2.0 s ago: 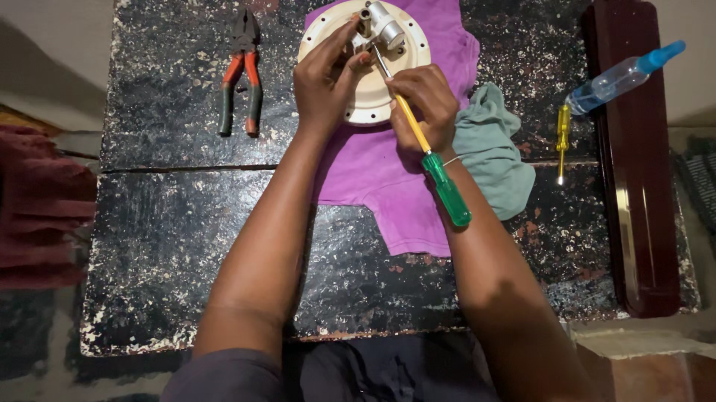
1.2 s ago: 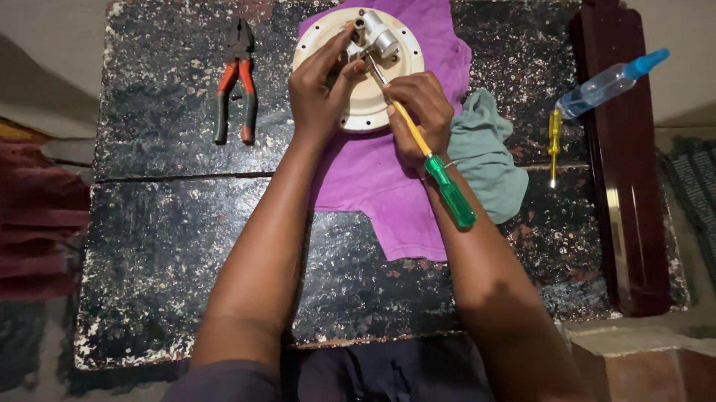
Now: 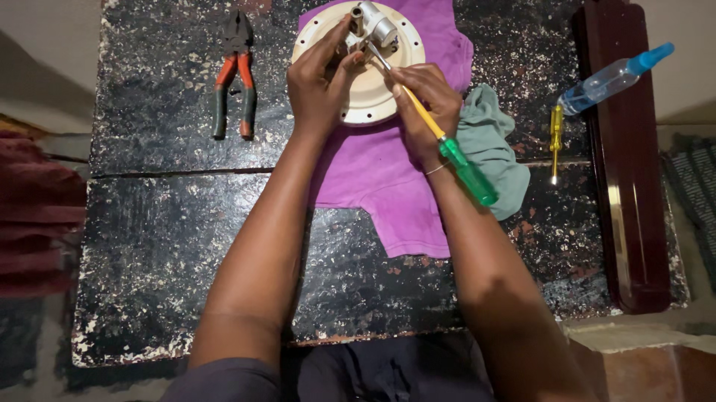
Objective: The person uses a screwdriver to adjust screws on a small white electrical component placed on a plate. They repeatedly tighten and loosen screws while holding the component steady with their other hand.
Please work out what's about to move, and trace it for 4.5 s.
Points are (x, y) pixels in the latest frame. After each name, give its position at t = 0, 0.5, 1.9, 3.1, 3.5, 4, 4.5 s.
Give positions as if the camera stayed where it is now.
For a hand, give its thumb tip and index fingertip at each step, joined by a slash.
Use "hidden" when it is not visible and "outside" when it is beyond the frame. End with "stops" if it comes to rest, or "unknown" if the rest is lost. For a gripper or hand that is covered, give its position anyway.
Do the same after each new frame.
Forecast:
green-handled screwdriver with yellow shaft: (431, 124) (445, 117) (448, 112) (457, 98) (463, 88) (453, 106) (404, 128)
right hand: (395, 84)/(391, 69) (403, 74)/(400, 67) (392, 75)/(401, 65) (403, 65)/(409, 58) (420, 55)/(415, 63) (398, 67)/(403, 64) (374, 80)/(372, 70)

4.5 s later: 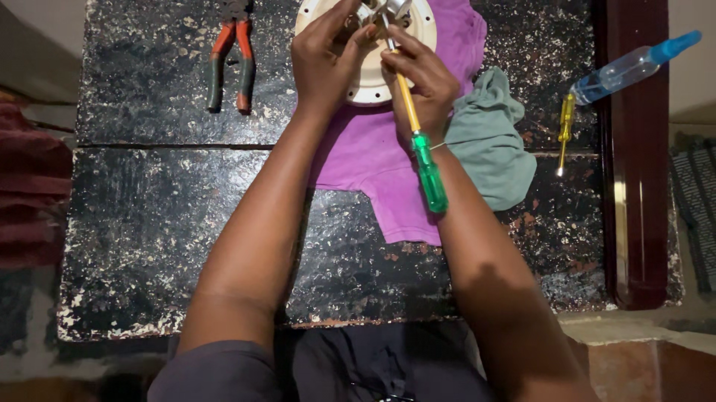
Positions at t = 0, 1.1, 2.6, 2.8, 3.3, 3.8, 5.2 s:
green-handled screwdriver with yellow shaft: (412, 114) (437, 110) (440, 103) (442, 102) (457, 87) (456, 106) (423, 114)
right hand: (384, 61)/(382, 50) (402, 56)/(404, 54) (398, 53)/(403, 52) (398, 50)/(400, 49) (437, 39)/(415, 42) (430, 47)/(422, 56) (394, 63)/(397, 61)

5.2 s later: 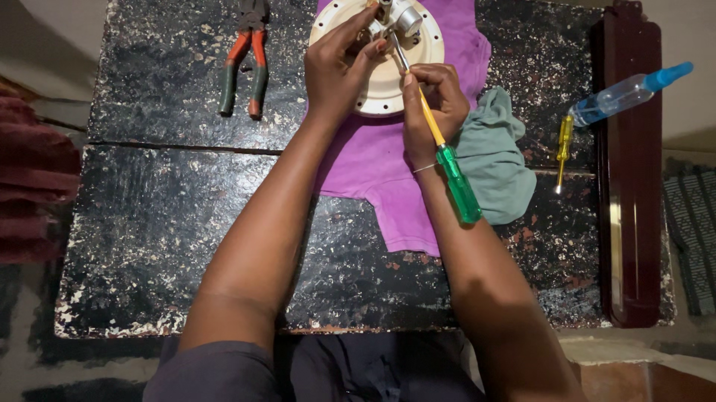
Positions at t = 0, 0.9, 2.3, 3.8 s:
right hand: (408, 76)/(412, 75) (414, 74)/(415, 72) (407, 68)/(414, 73) (413, 72)/(417, 58)

